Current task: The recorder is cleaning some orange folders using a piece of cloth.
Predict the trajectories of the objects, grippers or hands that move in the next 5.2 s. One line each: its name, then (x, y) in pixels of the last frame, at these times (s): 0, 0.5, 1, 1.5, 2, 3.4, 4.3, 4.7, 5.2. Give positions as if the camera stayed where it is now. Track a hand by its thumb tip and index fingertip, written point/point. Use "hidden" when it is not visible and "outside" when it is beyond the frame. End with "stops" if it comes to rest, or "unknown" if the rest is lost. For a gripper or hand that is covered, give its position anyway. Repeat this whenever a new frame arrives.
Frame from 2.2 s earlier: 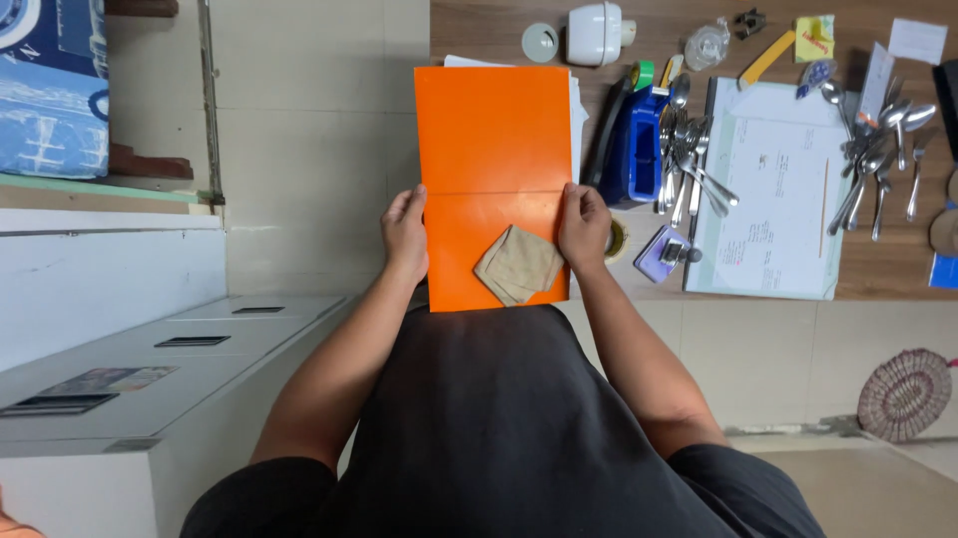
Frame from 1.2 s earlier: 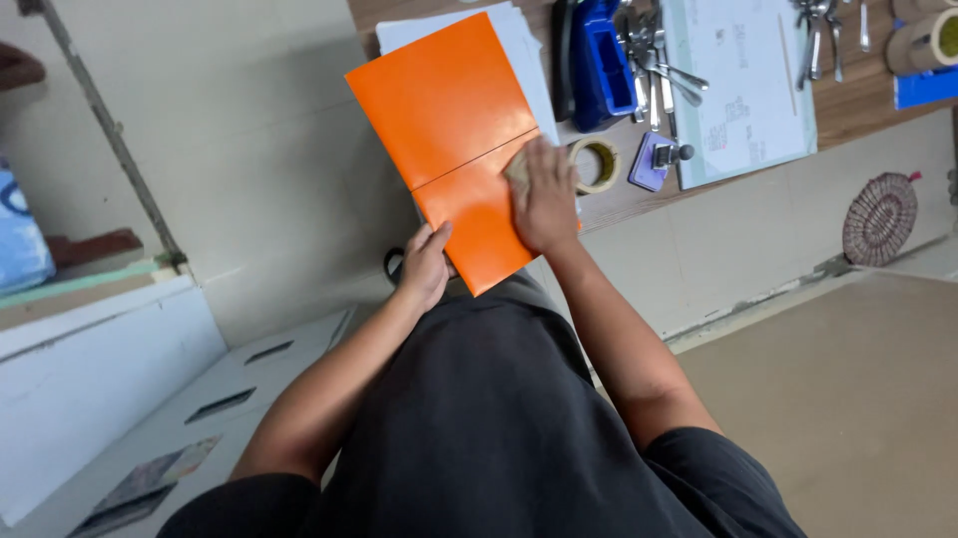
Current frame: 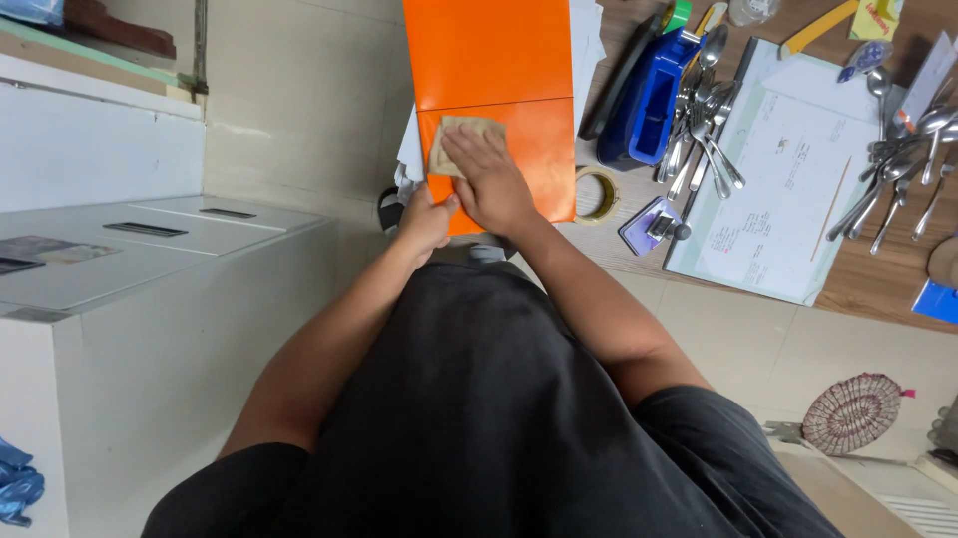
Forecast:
orange folder: (494, 99) (489, 95) (495, 97) (499, 100) (503, 99) (501, 87) (468, 137) stops
beige cleaning cloth: (463, 145) (461, 120) (518, 176) (536, 183) (537, 170) (491, 196) (517, 150) (536, 128) (485, 86)
left hand: (457, 195)/(455, 189) (441, 212)/(449, 212) (428, 197)/(438, 206) (424, 195)/(430, 209) (426, 202)/(426, 213) (409, 163)/(412, 158) (397, 98)/(357, 43) (466, 207)/(478, 104) (466, 200)/(457, 94)
right hand: (467, 175)/(460, 132) (452, 151)/(451, 105) (486, 201)/(494, 162) (506, 204)/(523, 168) (519, 199)/(520, 154) (470, 224)/(476, 181) (486, 178)/(496, 137) (514, 157)/(525, 109) (490, 117)/(480, 58)

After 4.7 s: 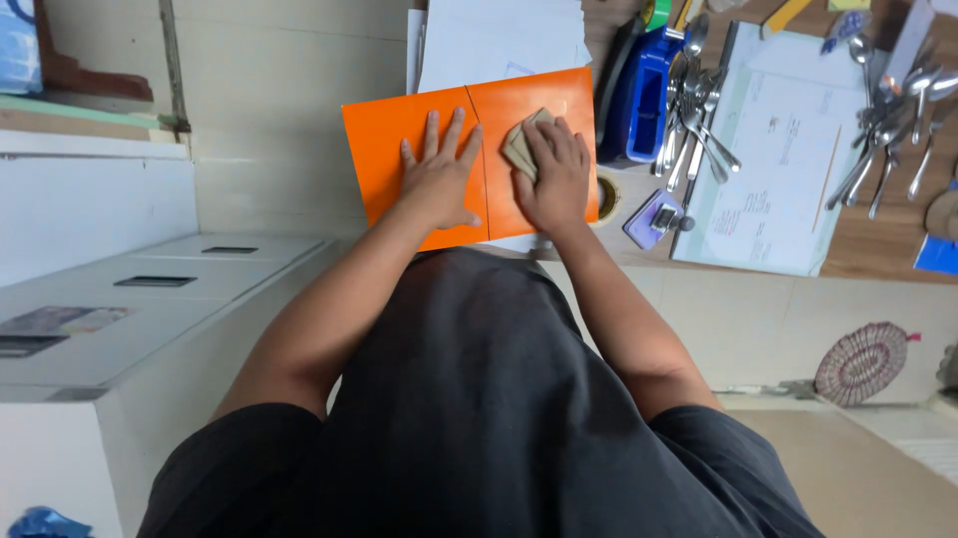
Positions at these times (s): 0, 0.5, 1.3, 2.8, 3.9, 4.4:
beige cleaning cloth: (534, 143) (478, 106) (490, 123) (504, 224) (574, 183) (494, 81)
left hand: (474, 229)/(475, 127) (474, 221)/(453, 119) (447, 230)/(446, 128) (458, 236)/(460, 136) (450, 233)/(452, 126) (448, 233)/(447, 126)
right hand: (517, 174)/(522, 128) (488, 138)/(473, 83) (476, 152)/(495, 99) (512, 238)/(510, 198) (555, 197)/(575, 166) (488, 113)/(500, 70)

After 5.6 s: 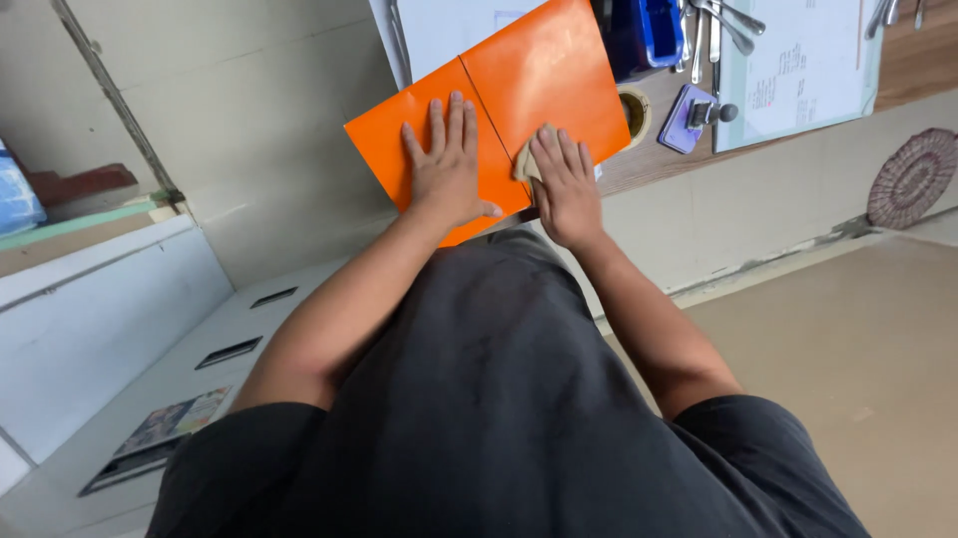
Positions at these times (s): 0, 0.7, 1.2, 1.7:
orange folder: (495, 127) (504, 137) (356, 218) (342, 379)
beige cleaning cloth: (534, 161) (589, 111) (587, 141) (586, 255)
left hand: (498, 212)/(464, 98) (422, 131)/(407, 136) (377, 308)/(375, 309) (491, 484)/(475, 494)
right hand: (546, 171)/(550, 129) (593, 116)/(581, 96) (535, 177)/(513, 127) (433, 343)/(407, 327)

